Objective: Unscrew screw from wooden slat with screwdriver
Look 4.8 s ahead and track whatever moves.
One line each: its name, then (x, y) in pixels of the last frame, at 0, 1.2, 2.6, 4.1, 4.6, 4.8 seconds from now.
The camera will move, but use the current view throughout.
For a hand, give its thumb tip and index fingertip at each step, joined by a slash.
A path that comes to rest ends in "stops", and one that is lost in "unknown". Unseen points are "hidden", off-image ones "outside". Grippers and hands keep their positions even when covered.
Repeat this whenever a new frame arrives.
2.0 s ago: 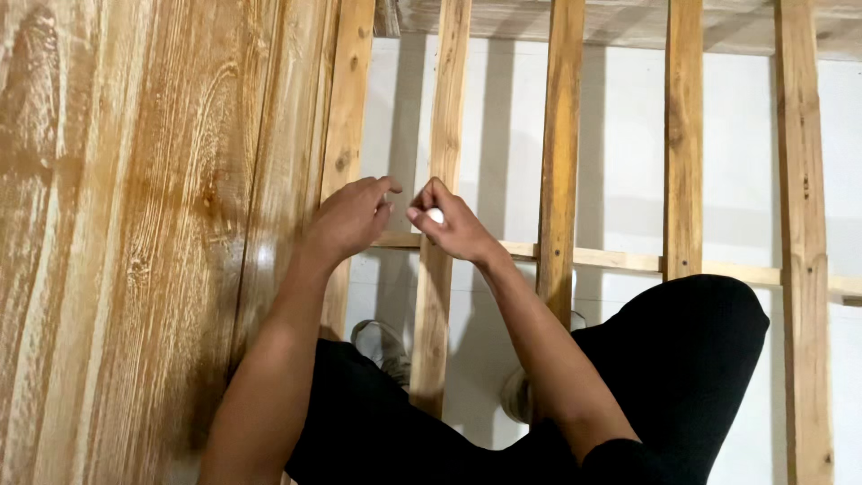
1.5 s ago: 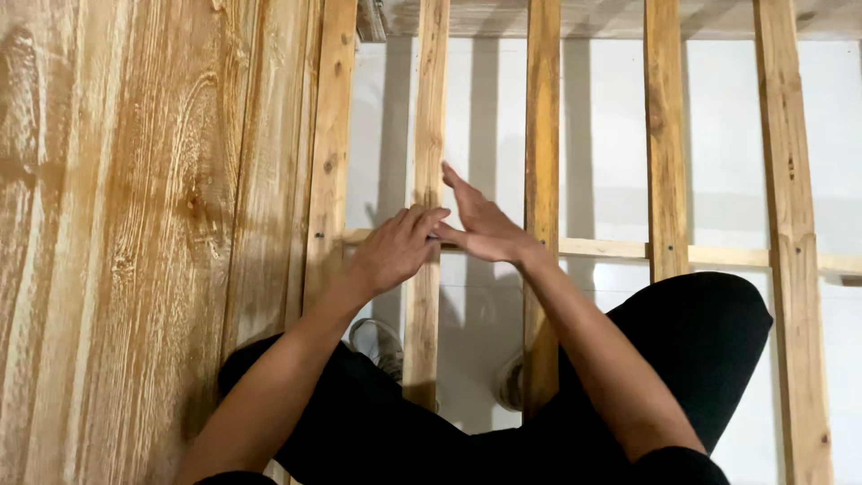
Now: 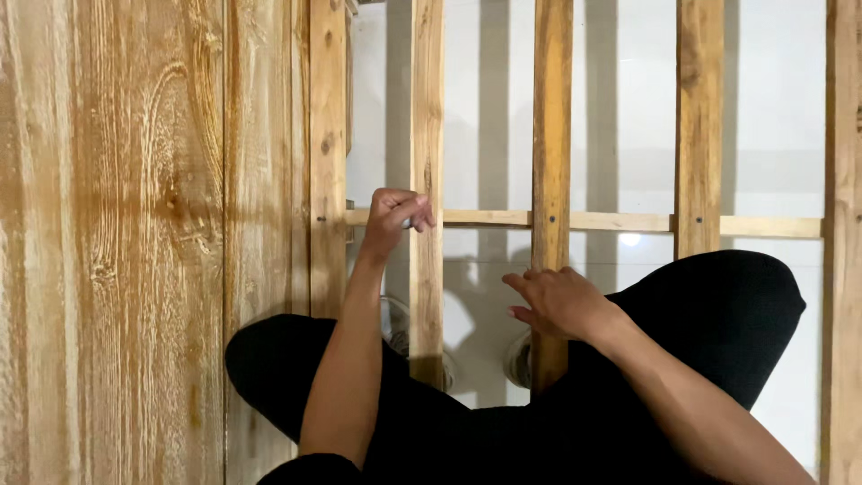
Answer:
red and white screwdriver: (408, 222) (398, 221) (398, 218) (390, 214) (394, 215) (403, 215)
left hand: (431, 197)/(432, 224) (410, 199)/(405, 228) (408, 181)/(416, 219) (395, 175)/(401, 212) (417, 199)/(413, 222) (420, 214)/(421, 213)
right hand: (510, 310)/(511, 282) (510, 301)/(515, 276) (510, 301)/(518, 276) (591, 270)/(593, 240) (585, 264)/(586, 238) (586, 265)/(586, 237)

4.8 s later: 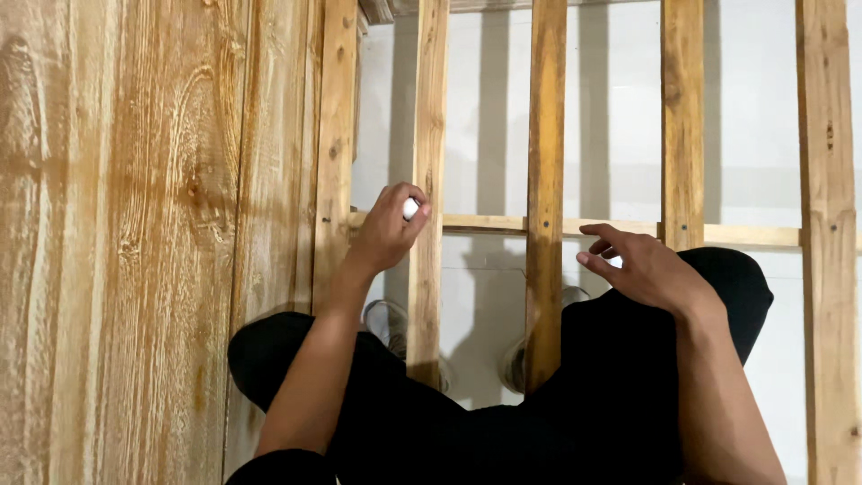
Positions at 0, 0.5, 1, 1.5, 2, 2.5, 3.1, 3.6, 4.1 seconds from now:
red and white screwdriver: (409, 209) (409, 214) (408, 219) (407, 224) (406, 205) (405, 185) (387, 211) (415, 213) (408, 212)
left hand: (426, 207)/(426, 208) (392, 216)/(405, 225) (409, 208)/(413, 217) (408, 224)/(382, 226) (400, 225)/(395, 222) (410, 198)/(401, 175) (391, 217)/(386, 213) (411, 216)/(411, 209) (404, 216)/(401, 210)
right hand: (580, 256)/(580, 233) (582, 259)/(580, 236) (580, 261)/(579, 238) (576, 257)/(575, 235) (580, 262)/(579, 239) (586, 270)/(590, 245) (577, 272)/(584, 252) (573, 269)/(578, 243) (576, 267)/(582, 243)

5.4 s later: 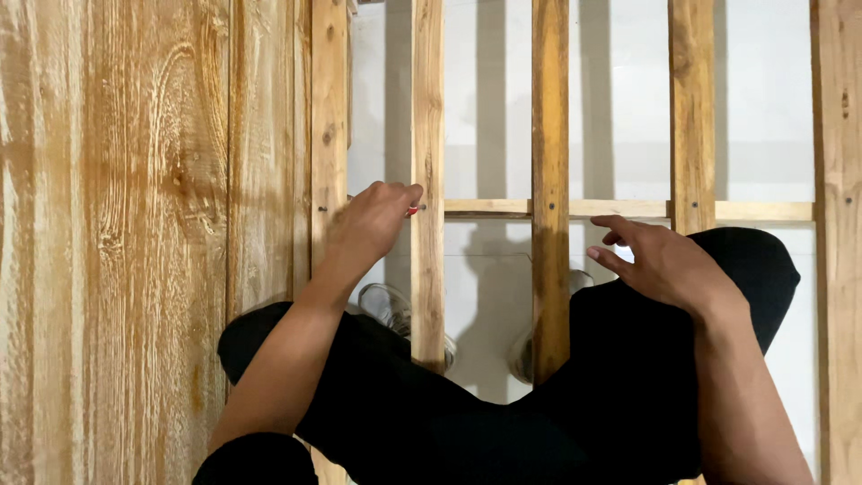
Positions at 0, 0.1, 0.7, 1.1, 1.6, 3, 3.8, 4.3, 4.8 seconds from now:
left hand: (391, 217)/(393, 205) (368, 217)/(392, 213) (389, 214)/(403, 206) (421, 209)/(412, 194) (398, 186)/(409, 199) (420, 192)/(413, 174) (401, 185)/(409, 200) (424, 213)/(411, 196) (420, 176)/(409, 184)
right hand: (593, 252)/(596, 225) (598, 263)/(599, 230) (672, 145)/(694, 114) (669, 157)/(688, 134) (658, 164)/(670, 146) (653, 168)/(660, 144) (642, 169)/(645, 150) (638, 163)/(642, 143) (638, 163)/(640, 143)

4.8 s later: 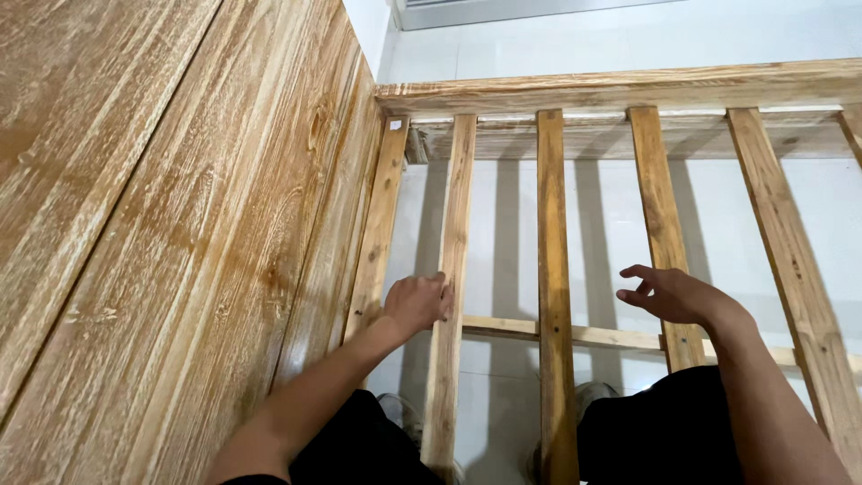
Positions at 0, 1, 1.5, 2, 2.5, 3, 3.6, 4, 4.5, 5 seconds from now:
left hand: (446, 290)/(436, 296) (429, 302)/(431, 308) (420, 294)/(417, 292) (453, 331)/(441, 313) (438, 300)/(436, 311) (453, 326)/(440, 316) (430, 295)/(442, 305) (440, 308)/(429, 312) (422, 302)/(429, 312) (435, 306)/(446, 292)

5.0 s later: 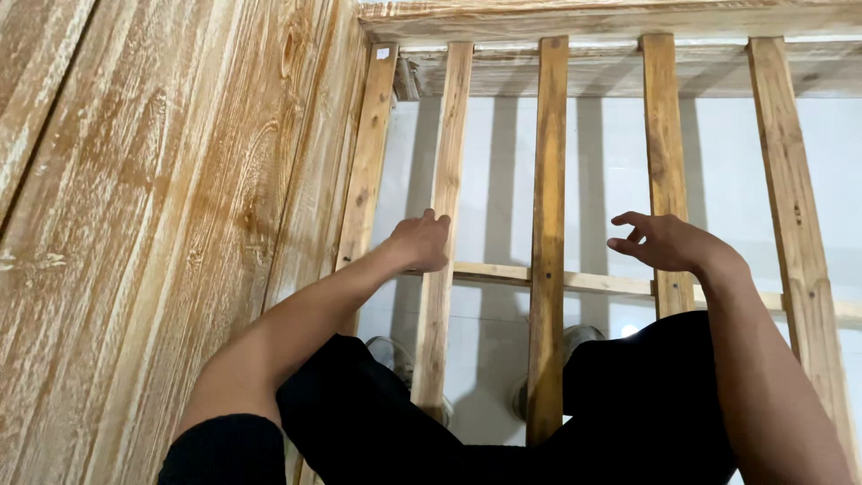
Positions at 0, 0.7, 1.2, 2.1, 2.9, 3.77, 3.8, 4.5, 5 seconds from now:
left hand: (428, 253)/(439, 238) (434, 257)/(418, 248) (432, 250)/(438, 229) (432, 262)/(430, 249) (437, 249)/(426, 249) (442, 257)/(440, 240) (442, 257)/(440, 240) (422, 250)/(429, 257) (436, 259)/(431, 248)

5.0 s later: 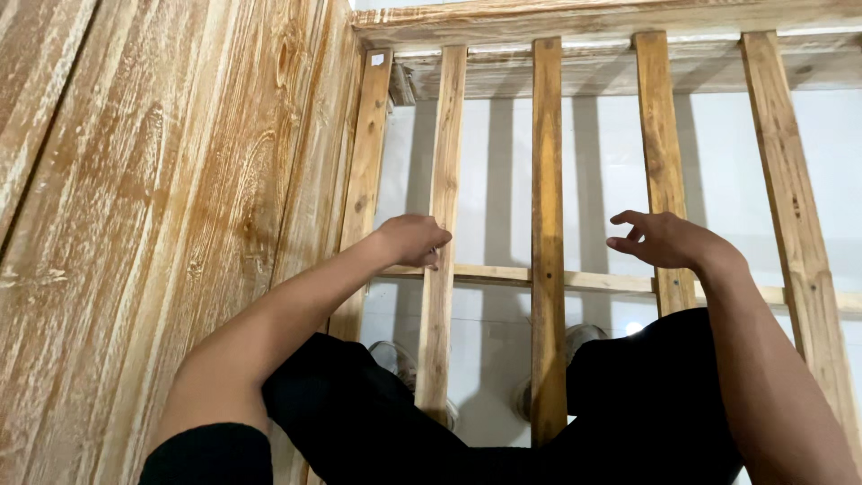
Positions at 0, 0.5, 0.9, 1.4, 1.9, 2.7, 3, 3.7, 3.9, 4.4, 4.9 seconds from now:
left hand: (434, 263)/(429, 252) (418, 250)/(424, 256) (448, 247)/(449, 251) (431, 255)/(435, 242) (437, 250)/(414, 240) (429, 243)/(402, 243) (431, 242)/(399, 254) (438, 250)/(419, 249) (441, 241)/(404, 251) (434, 269)/(438, 218) (440, 261)/(416, 247)

